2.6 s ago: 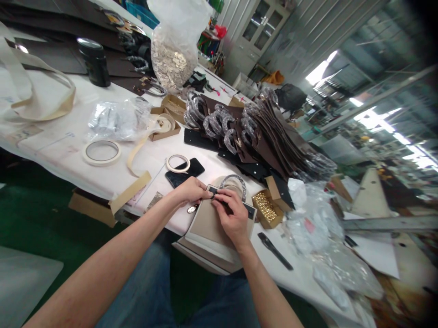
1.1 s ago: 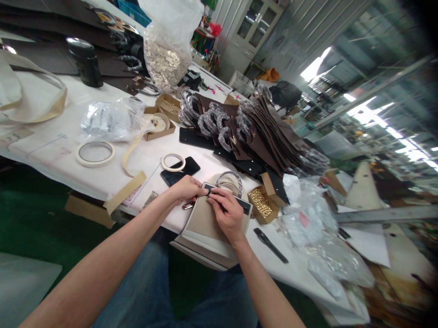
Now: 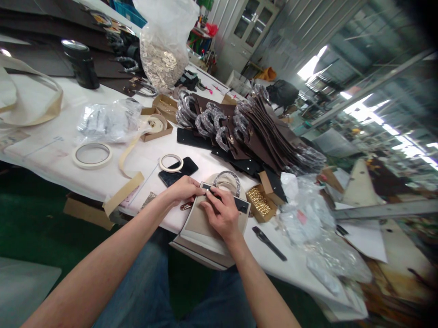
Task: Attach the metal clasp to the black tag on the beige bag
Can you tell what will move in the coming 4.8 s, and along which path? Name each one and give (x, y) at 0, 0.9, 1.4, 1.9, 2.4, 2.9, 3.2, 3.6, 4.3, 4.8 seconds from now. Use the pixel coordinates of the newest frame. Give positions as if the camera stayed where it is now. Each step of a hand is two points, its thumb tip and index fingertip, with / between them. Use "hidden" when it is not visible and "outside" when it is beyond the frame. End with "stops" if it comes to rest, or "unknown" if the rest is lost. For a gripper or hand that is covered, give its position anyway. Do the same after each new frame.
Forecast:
beige handbag with black tag: (207, 229) (225, 233) (235, 238) (241, 241) (238, 250) (238, 242) (234, 242) (226, 236) (221, 232) (221, 230)
black metal punch tool: (269, 243) (269, 243) (269, 243) (269, 243) (269, 243) (262, 233) (298, 237) (243, 200) (236, 199) (233, 197)
left hand: (210, 192)/(198, 196) (221, 200)/(208, 201) (234, 207)/(219, 203) (239, 210)/(229, 205) (223, 213)/(221, 208) (220, 215)/(219, 208) (219, 213)/(218, 208) (221, 210)/(212, 203) (214, 205)/(208, 203) (213, 203)/(208, 202)
right hand: (206, 203)/(206, 193) (226, 199)/(221, 199) (257, 219)/(266, 219) (263, 216)/(272, 213) (262, 221)/(273, 216) (275, 244)/(276, 241) (341, 249)/(325, 237) (277, 186)/(258, 199) (255, 178)/(242, 197) (247, 175)/(236, 195)

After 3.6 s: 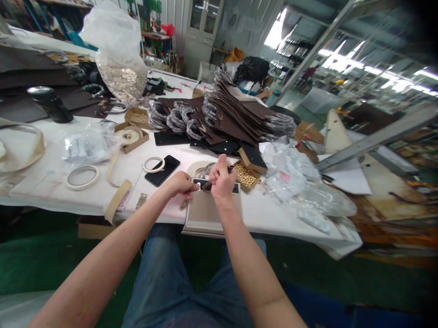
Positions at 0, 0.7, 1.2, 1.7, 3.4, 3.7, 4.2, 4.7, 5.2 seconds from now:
black metal punch tool: (220, 177) (214, 178) (212, 177) (215, 180) (206, 174) (207, 173) (211, 173) (208, 178) (208, 174)
left hand: (202, 191)/(192, 187) (195, 188)/(190, 188) stops
right hand: (224, 154)/(220, 170) (209, 154)/(208, 173) (204, 154)/(204, 173) (209, 155)/(209, 174) (203, 139)/(208, 154) unknown

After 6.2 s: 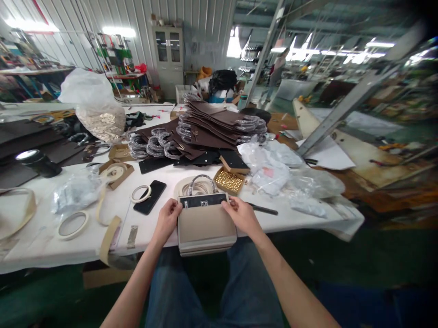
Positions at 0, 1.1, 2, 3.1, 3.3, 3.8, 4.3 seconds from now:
beige handbag with black tag: (207, 223) (199, 221) (200, 231) (200, 226) (199, 225) (198, 227) (197, 228)
left hand: (181, 205)/(178, 211) (180, 208)/(180, 214) (206, 205)/(205, 193) (206, 199)/(203, 193) stops
right hand: (226, 201)/(228, 198) (211, 199)/(209, 193) (214, 202)/(215, 192) unknown

